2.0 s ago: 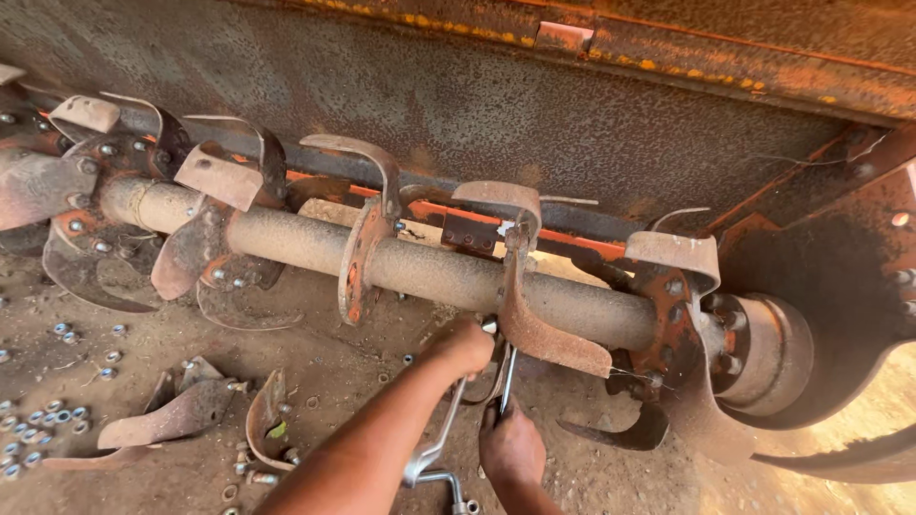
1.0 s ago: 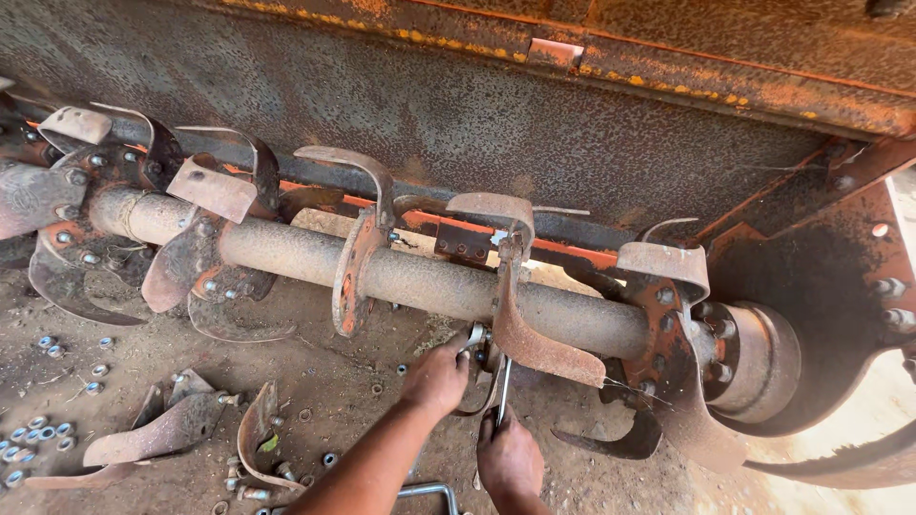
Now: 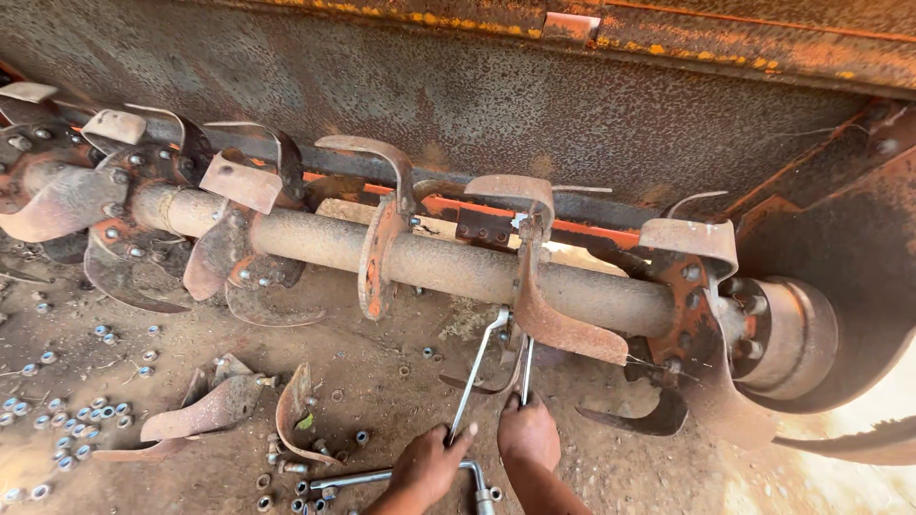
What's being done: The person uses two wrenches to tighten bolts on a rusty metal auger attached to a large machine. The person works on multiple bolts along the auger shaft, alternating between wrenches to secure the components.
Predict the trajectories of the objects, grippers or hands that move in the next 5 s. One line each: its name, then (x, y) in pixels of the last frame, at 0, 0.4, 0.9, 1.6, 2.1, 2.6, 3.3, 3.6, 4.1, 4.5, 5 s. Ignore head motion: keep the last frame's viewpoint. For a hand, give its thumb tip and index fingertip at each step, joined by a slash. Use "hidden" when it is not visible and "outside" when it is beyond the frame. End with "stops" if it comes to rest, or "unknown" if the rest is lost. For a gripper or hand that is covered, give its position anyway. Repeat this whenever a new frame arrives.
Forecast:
long offset double ring wrench: (464, 401) (461, 392) (466, 356) (412, 368) (485, 339) (490, 329) (458, 386) (458, 390) (457, 370) (484, 353) (418, 337)
left hand: (473, 422)/(449, 444) (482, 452)/(448, 456) (489, 328)/(487, 349) (442, 300)/(439, 304) (485, 345)/(484, 317) (491, 335)/(492, 312) (457, 394)/(425, 384) (471, 424)/(442, 426) (462, 396)/(434, 424) (493, 334)/(494, 358) (450, 296)/(451, 307)
right hand: (513, 389)/(521, 400) (507, 391)/(516, 403) (505, 391)/(517, 412) (509, 391)/(517, 397) (510, 395)/(519, 401) (511, 394)/(519, 401) (510, 397)/(520, 403) (514, 397)/(519, 399) (504, 387)/(512, 380) (500, 393)/(510, 402) (514, 399)/(520, 410)

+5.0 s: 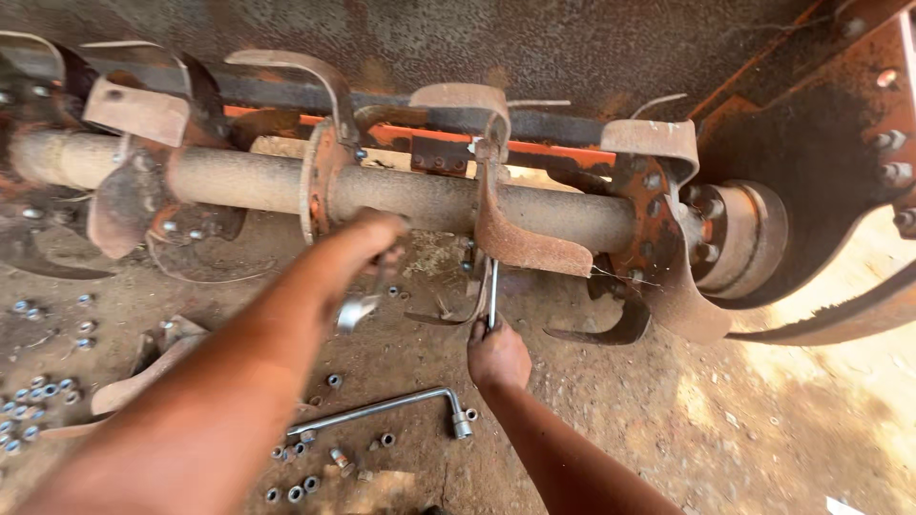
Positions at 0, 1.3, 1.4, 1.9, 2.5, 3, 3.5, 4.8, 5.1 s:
long offset double ring wrench: (375, 275) (427, 282) (429, 282) (425, 278) (437, 221) (425, 277) (418, 266) (426, 307) (430, 329)
left hand: (404, 229)/(407, 241) (442, 271)/(421, 284) (439, 268)/(419, 284) (437, 234)/(443, 256) (442, 206)/(451, 225) (445, 255)/(449, 262) (444, 245)/(447, 248) (434, 285)/(426, 265) (444, 274)/(440, 298)
right hand: (478, 325)/(484, 334) (471, 313)/(478, 315) (472, 313)/(479, 311) (473, 314)/(478, 312) (471, 337)/(480, 340) (470, 323)/(476, 326) (474, 320)/(474, 319) stops

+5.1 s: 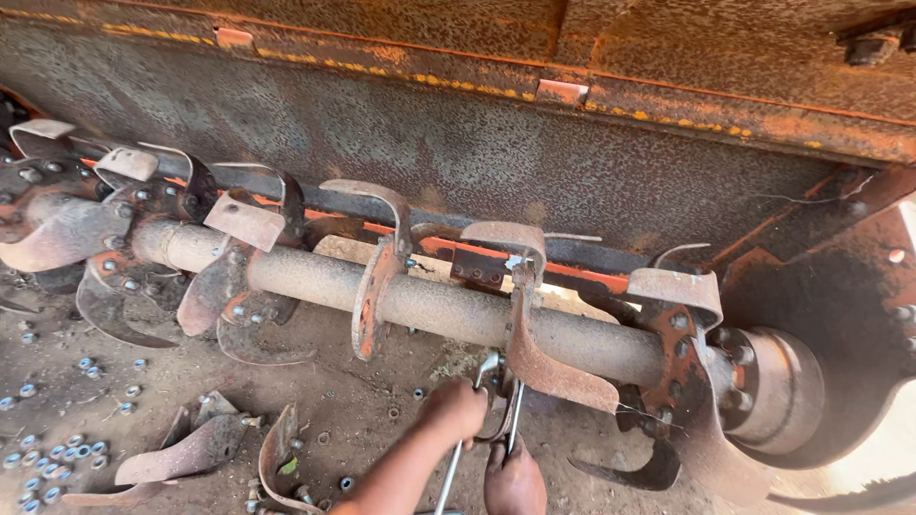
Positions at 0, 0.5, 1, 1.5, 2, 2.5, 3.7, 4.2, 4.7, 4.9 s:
long offset double ring wrench: (459, 446) (449, 393) (450, 434) (465, 407) (448, 452) (450, 455) (450, 454) (451, 445) stops
silver open-ended wrench: (512, 431) (520, 425) (517, 427) (531, 467) (527, 467) (523, 467) (526, 459) (537, 460) stops
left hand: (480, 390)/(472, 414) (472, 351)/(475, 357) (474, 397)/(468, 385) (474, 413)/(470, 381) (473, 414)/(475, 375) (485, 396)/(476, 378) (478, 380)/(476, 379) (483, 374)/(482, 393) (483, 377)/(480, 358) (487, 374)/(485, 358)
right hand: (496, 440)/(500, 437) (500, 440)/(507, 441) (500, 444)/(510, 445) (520, 425)/(539, 415) (523, 408)/(535, 428) (525, 411)/(530, 409) (522, 402)/(529, 397) (530, 400)/(541, 381) (523, 403)/(532, 376) (530, 406)/(536, 375)

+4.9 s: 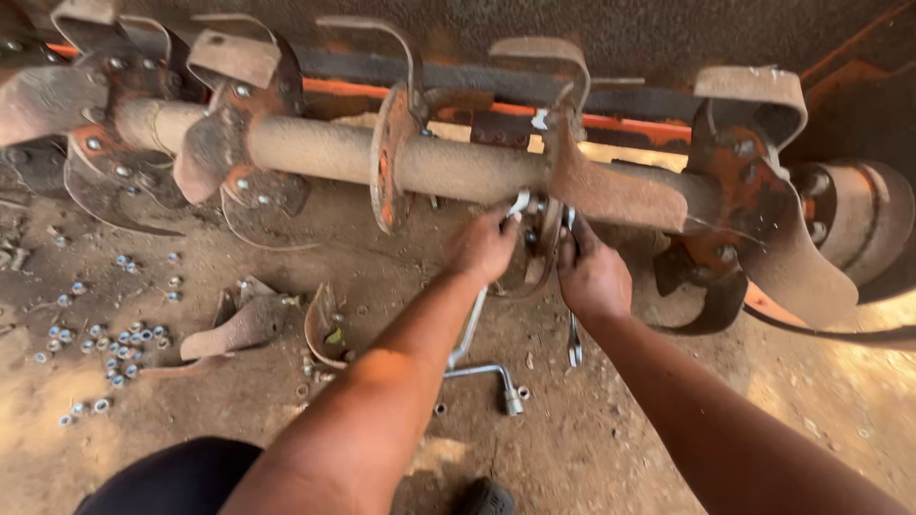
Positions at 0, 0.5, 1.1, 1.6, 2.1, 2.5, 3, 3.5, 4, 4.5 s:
long offset double ring wrench: (482, 290) (491, 293) (485, 288) (471, 290) (481, 274) (455, 269) (510, 222) (522, 208) (477, 286) (476, 294)
left hand: (519, 215)/(515, 201) (525, 218)/(520, 204) (525, 199)/(519, 203) (510, 214)/(507, 196) (525, 204)/(522, 225) (496, 191)/(491, 194) (522, 215)/(510, 225) (535, 204)/(521, 211) (520, 195)/(507, 229) (525, 209)/(505, 209)

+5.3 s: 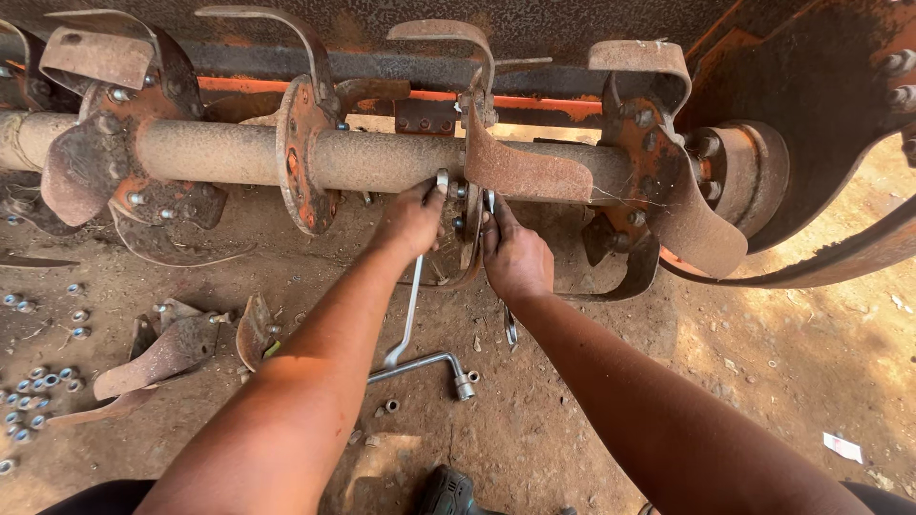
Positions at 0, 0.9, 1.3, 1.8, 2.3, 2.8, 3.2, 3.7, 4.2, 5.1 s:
long offset double ring wrench: (418, 272) (420, 261) (425, 255) (432, 259) (430, 269) (431, 272) (426, 276) (414, 285) (453, 341) (424, 242)
silver open-ended wrench: (501, 272) (502, 269) (502, 268) (502, 271) (499, 275) (498, 275) (499, 276) (517, 275) (538, 381) (544, 261)
left hand: (442, 194)/(439, 200) (439, 176)/(442, 191) (460, 183)/(460, 191) (456, 183)/(453, 213) (458, 182)/(455, 210) (457, 182)/(452, 208) (455, 183)/(449, 211) (447, 215)/(445, 223) (460, 347)/(459, 328) (452, 239)/(432, 248)
right hand: (492, 222)/(498, 191) (489, 221)/(498, 189) (488, 222)/(496, 194) (489, 221)/(498, 193) (488, 224)/(495, 195) (486, 226)/(495, 196) (485, 226)/(494, 198) (512, 223)/(521, 215) (503, 342)/(494, 354) (505, 202)/(520, 208)

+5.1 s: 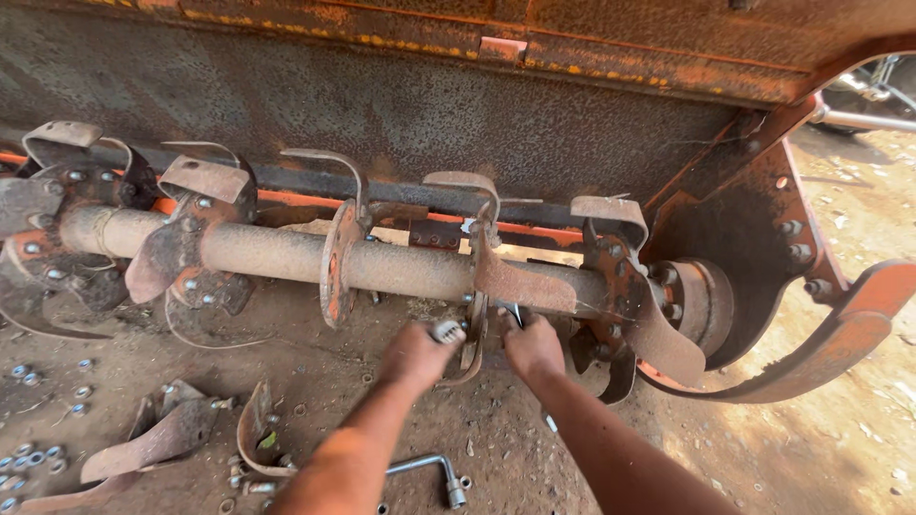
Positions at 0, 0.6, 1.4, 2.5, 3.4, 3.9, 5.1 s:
long offset double ring wrench: (434, 340) (411, 418) (406, 369) (424, 440) (452, 387) (572, 342) (510, 372)
silver open-ended wrench: (534, 366) (520, 370) (526, 312) (507, 403) (428, 327) (414, 381) (436, 382)
left hand: (458, 340)/(439, 346) (470, 383)/(464, 378) (424, 364)/(418, 362) (474, 373)/(473, 391) (425, 298)/(430, 312) (424, 348)/(413, 358) (455, 312)/(453, 321)
right hand: (504, 313)/(515, 319) (505, 363)/(508, 351) (522, 312)/(522, 296) (492, 366)/(499, 368) (458, 424)/(471, 421) (590, 364)/(598, 382) (520, 403)/(530, 411)

